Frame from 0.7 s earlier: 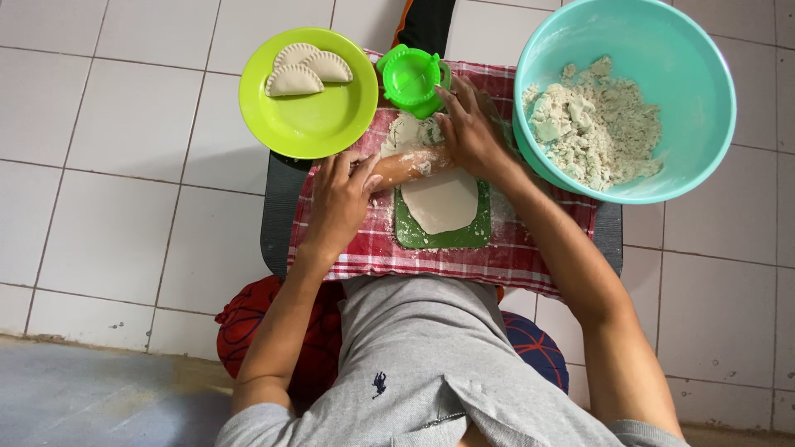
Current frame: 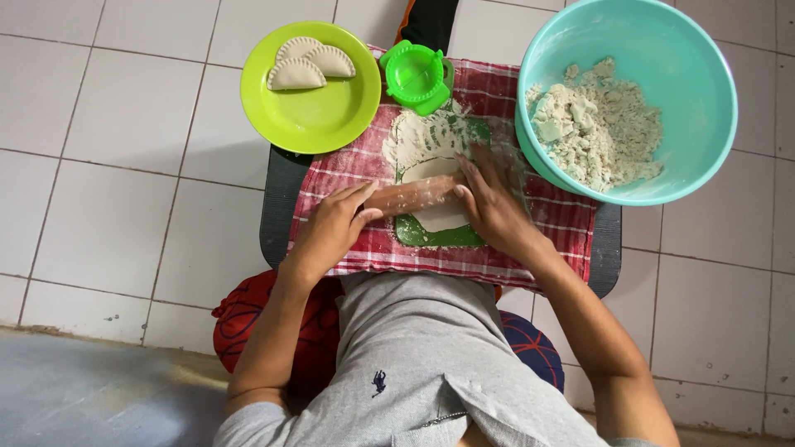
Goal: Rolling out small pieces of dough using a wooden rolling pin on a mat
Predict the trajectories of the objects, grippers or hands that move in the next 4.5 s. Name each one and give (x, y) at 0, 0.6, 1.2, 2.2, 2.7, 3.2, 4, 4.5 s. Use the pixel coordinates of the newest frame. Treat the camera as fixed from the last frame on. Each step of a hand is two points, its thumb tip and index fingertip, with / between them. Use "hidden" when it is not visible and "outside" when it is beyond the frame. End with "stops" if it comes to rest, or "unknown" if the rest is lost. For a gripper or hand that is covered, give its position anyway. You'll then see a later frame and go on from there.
wooden rolling pin: (416, 195) (433, 231) (423, 191) (356, 191) (349, 192) stops
flat oval dough sheet: (437, 196) (437, 196) (437, 196) (437, 196) (442, 193) (441, 190) (440, 186) (444, 173)
left hand: (376, 214)/(377, 185) (386, 262)/(385, 219) (390, 212)/(385, 178) (369, 204)/(349, 173) (369, 195)/(349, 164) (443, 236)/(440, 199) (448, 218)/(446, 205) (440, 188)/(445, 179)
right hand: (455, 187)/(453, 154) (464, 250)/(471, 221) (457, 196)/(463, 162) (453, 233)/(453, 205) (454, 228)/(453, 225) (456, 226)/(456, 219) (458, 213)/(464, 206) (513, 183)/(507, 170)

